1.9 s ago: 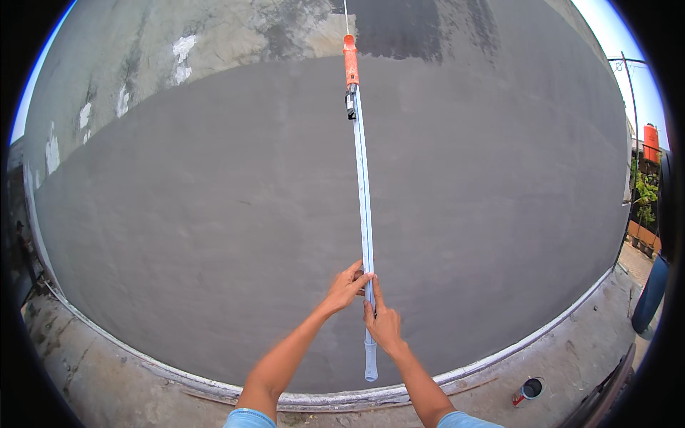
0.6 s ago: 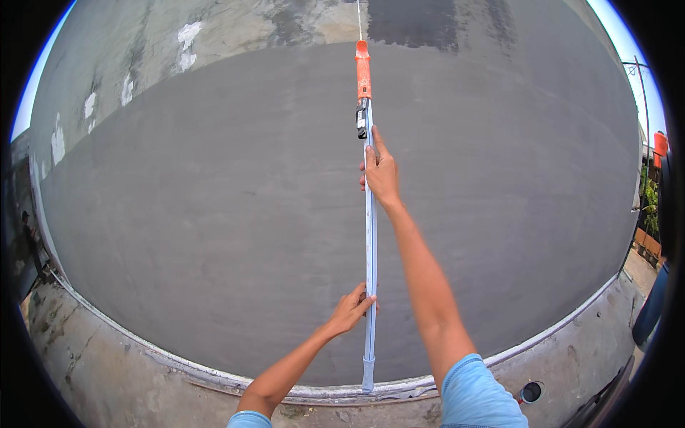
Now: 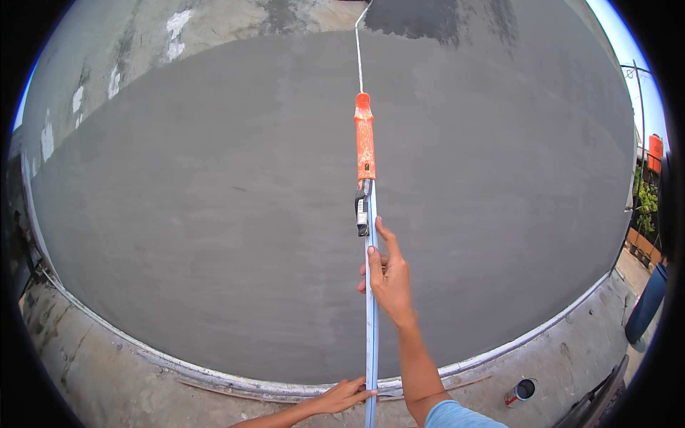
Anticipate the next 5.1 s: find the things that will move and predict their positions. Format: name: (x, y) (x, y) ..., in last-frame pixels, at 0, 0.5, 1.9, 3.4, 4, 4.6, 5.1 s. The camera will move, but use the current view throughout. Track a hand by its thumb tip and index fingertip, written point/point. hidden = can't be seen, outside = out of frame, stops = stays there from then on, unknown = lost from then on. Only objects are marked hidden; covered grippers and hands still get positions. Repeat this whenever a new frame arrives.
paint roller with orange handle on light blue extension pole: (367, 212) (366, 174) (378, 257) (378, 178) (379, 264) (380, 236) (372, 104)
left hand: (374, 386)/(371, 383) (372, 317)/(364, 316) (383, 403)/(379, 389) (391, 351)/(383, 336) (383, 402)/(374, 389) (383, 392)/(377, 375) (386, 307)/(377, 281)
right hand: (373, 247)/(377, 219) (367, 204)/(373, 183) (380, 287)/(386, 262) (382, 216)/(389, 193) (377, 298)/(388, 274) (379, 271)/(387, 247) (379, 136)/(386, 116)

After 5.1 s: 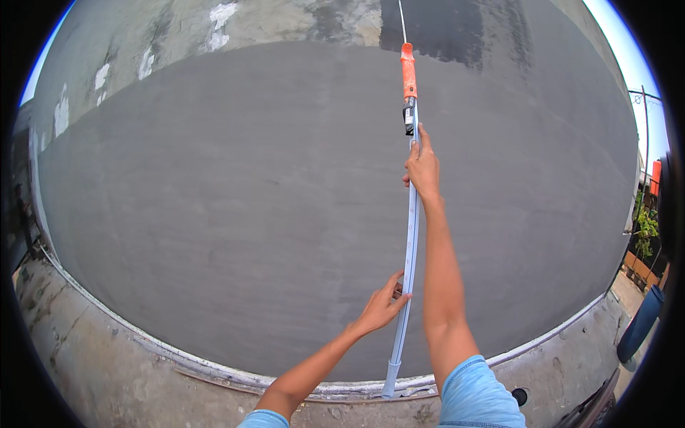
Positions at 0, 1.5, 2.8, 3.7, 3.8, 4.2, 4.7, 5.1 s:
paint roller with orange handle on light blue extension pole: (412, 119) (415, 150) (429, 20) (434, 66) (425, 108) (385, 227) (373, 340) (425, 407)
left hand: (410, 297)/(401, 275) (405, 307)/(399, 285) (395, 266)/(387, 241) (375, 361)/(378, 354) (378, 344)/(384, 339) (384, 305)/(397, 316) (362, 376)/(362, 395) outside
right hand: (416, 147)/(422, 130) (416, 181)/(427, 166) (433, 282)/(446, 253) (417, 324)/(432, 302) (397, 356)/(412, 338) (370, 401)/(376, 392) (440, 366)/(441, 348) (443, 395)/(430, 397)

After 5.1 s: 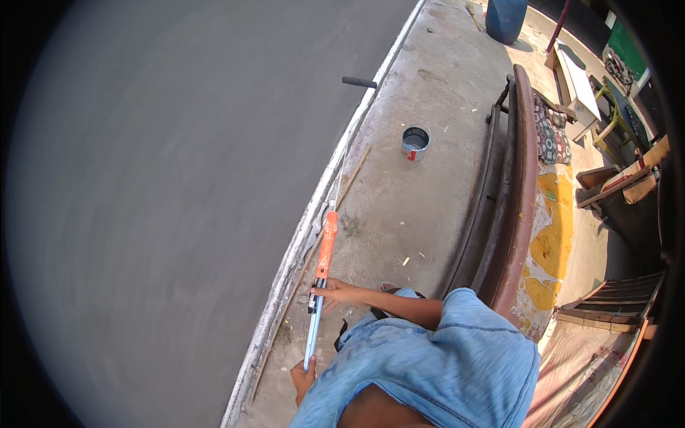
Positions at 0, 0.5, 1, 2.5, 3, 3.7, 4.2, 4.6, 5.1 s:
paint roller with orange handle on light blue extension pole: (317, 297) (331, 286) (334, 280) (355, 300) (312, 309) (301, 352) (301, 340) (302, 340) (307, 355)
small bucket of dark gray paint with red label: (414, 143) (414, 143) (414, 143) (421, 163) (417, 231) (400, 276) stops
left hand: (312, 356)/(315, 370) (315, 337)/(315, 350) (316, 337)/(312, 344) (350, 346)/(349, 353) (303, 361)/(301, 368) (290, 395)/(288, 400) (293, 382)/(290, 387) (288, 381)/(285, 387) (277, 400)/(275, 400)
right hand: (311, 290)/(308, 290) (370, 275)/(374, 272) (443, 202)/(444, 203) (424, 168)/(425, 169) (421, 232)/(424, 234) (401, 280)/(405, 280) (399, 289)/(403, 287) (434, 276)/(439, 270) (363, 319)/(356, 322)

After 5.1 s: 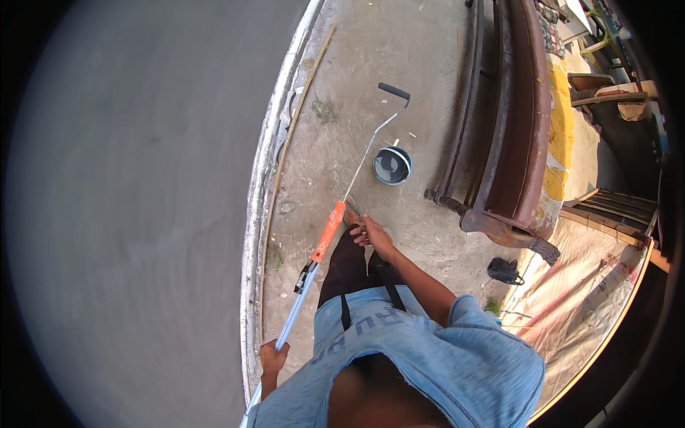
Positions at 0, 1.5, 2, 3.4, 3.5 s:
paint roller with orange handle on light blue extension pole: (306, 278) (339, 253) (335, 258) (321, 284) (321, 282)
left hand: (288, 346)/(286, 347) (285, 354)/(281, 349) (277, 358)/(276, 350) (275, 373)/(274, 363) (275, 374)/(274, 364)
right hand: (366, 214)/(357, 221) (346, 229)/(344, 227) (339, 237)/(339, 236) (325, 263)/(338, 251) (325, 263)/(338, 250)

